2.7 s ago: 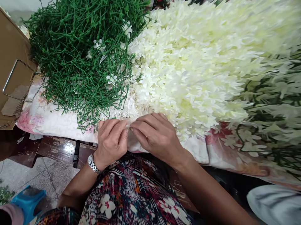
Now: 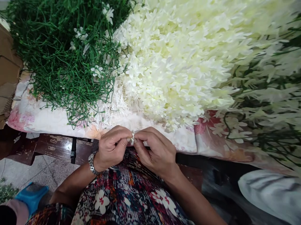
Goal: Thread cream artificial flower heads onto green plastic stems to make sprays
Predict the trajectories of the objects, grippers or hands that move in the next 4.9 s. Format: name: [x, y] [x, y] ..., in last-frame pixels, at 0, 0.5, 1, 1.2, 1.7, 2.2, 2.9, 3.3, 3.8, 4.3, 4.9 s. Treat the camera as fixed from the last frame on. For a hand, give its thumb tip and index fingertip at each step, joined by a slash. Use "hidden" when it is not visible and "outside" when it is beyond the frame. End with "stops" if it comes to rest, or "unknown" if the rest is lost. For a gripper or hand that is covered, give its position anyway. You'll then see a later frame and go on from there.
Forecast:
cream flower head: [133, 137] [138, 140] [131, 132] [132, 133] [133, 132] [134, 133] [134, 134] [134, 134] [134, 133] [147, 136] [156, 138]
green plastic stem: hidden hidden hidden hidden hidden hidden hidden [81, 125] [67, 119] [117, 127] hidden
left hand: [128, 139]/[135, 139] [97, 134]/[101, 130] [83, 115]/[85, 113] [86, 112]/[84, 112] [68, 120]/[66, 119] [75, 124]/[74, 124] [84, 138]/[90, 136] [76, 129]/[78, 127] [63, 110]/[65, 112] [114, 124]/[114, 125] [134, 127]/[135, 126]
right hand: [137, 141]/[135, 139] [140, 142]/[139, 141] [135, 134]/[133, 134] [135, 135]/[134, 133] [136, 135]/[135, 133] [137, 135]/[136, 134] [136, 135]/[136, 135] [136, 136]/[136, 135] [136, 136]/[135, 134] [147, 137]/[147, 137] [158, 138]/[158, 138]

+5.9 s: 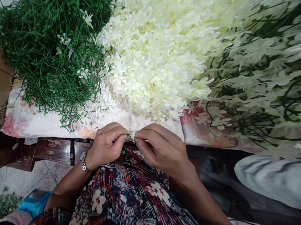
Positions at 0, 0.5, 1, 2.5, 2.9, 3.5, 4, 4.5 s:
cream flower head: [133, 136] [132, 132] [131, 131] [131, 131] [131, 132] [130, 130] hidden hidden
green plastic stem: [127, 136] [129, 133] [128, 131] [128, 132] [128, 132] [127, 131] [121, 125] [117, 127]
left hand: [123, 135]/[129, 137] [125, 132]/[130, 135] [124, 132]/[129, 134] [125, 131]/[129, 133] [124, 132]/[129, 135] [124, 130]/[127, 135] [118, 126]/[122, 126] [115, 129]/[117, 126]
right hand: [140, 139]/[136, 139] [137, 134]/[135, 135] [135, 133]/[134, 133] [135, 133]/[132, 132] [136, 136]/[133, 136] [134, 132]/[130, 133] [132, 142]/[130, 135] [123, 145]/[119, 142]

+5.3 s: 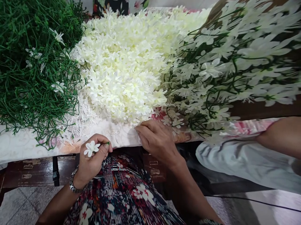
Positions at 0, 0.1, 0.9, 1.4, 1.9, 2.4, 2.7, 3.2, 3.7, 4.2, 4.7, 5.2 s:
cream flower head: [92, 148] [94, 149] [92, 150] [85, 149] [81, 146] [83, 148] [90, 160] [96, 173] [96, 174] [94, 173] [88, 155] [94, 157]
green plastic stem: [105, 144] [103, 144] [101, 148] [94, 145] [90, 142] [92, 143] [97, 150] [100, 162] [102, 163] [103, 161] [96, 150] [103, 150]
cream flower head: hidden hidden [109, 149] [103, 144] [100, 143] [101, 143] [103, 146] [106, 148] [108, 149] [109, 149] [107, 151] [115, 150]
left hand: [107, 145]/[108, 147] [111, 145]/[112, 147] [109, 148]/[108, 150] [100, 146]/[99, 145] [97, 143]/[96, 143] [99, 145]/[97, 143] [100, 149]/[100, 147] [101, 159]/[104, 151] [103, 159]/[105, 152] [106, 158]/[107, 150] [105, 151]/[106, 150] [103, 151]/[111, 145]
right hand: [143, 132]/[137, 131] [142, 134]/[137, 134] [114, 153]/[113, 151] [126, 141]/[124, 139] [124, 141]/[115, 137] [117, 149]/[114, 149] [110, 148]/[106, 147] [111, 151]/[107, 150] [112, 151]/[109, 151] [113, 150]/[109, 150] [111, 153]/[107, 151] [118, 151]/[115, 150]

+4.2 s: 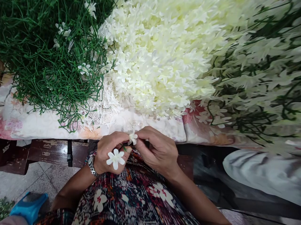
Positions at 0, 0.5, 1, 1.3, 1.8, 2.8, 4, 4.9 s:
cream flower head: [116, 159] [109, 140] [115, 144] [121, 148] [125, 148] [130, 147] [117, 146] [110, 140]
green plastic stem: [125, 149] [118, 137] [125, 138] [130, 140] [131, 140] [132, 138] [127, 137] [122, 136]
cream flower head: [133, 137] [131, 139] [140, 139] [135, 139] [135, 139] [133, 135] [130, 137] [126, 136]
left hand: [129, 146]/[131, 139] [129, 139]/[130, 138] [125, 139]/[135, 134] [124, 144]/[136, 136] [123, 146]/[133, 142] [123, 146]/[128, 147] [121, 142]/[127, 141] [122, 137]/[123, 140]
right hand: [136, 140]/[133, 139] [134, 143]/[132, 139] [143, 141]/[141, 140] [142, 143]/[137, 142] [140, 143]/[137, 142] [137, 140]/[134, 139] [135, 140]/[131, 140] [133, 141]/[129, 137]

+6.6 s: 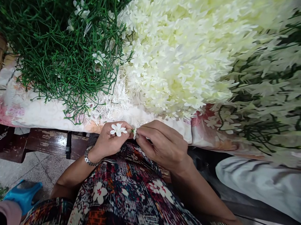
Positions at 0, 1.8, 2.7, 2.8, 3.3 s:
left hand: [129, 132]/[132, 138] [120, 129]/[128, 126] [106, 128]/[112, 118] [97, 130]/[102, 123] [81, 122]/[82, 120]
right hand: [139, 135]/[136, 134] [199, 127]/[202, 120] [132, 120]/[130, 120] [131, 121]/[129, 119] [118, 124]/[113, 120]

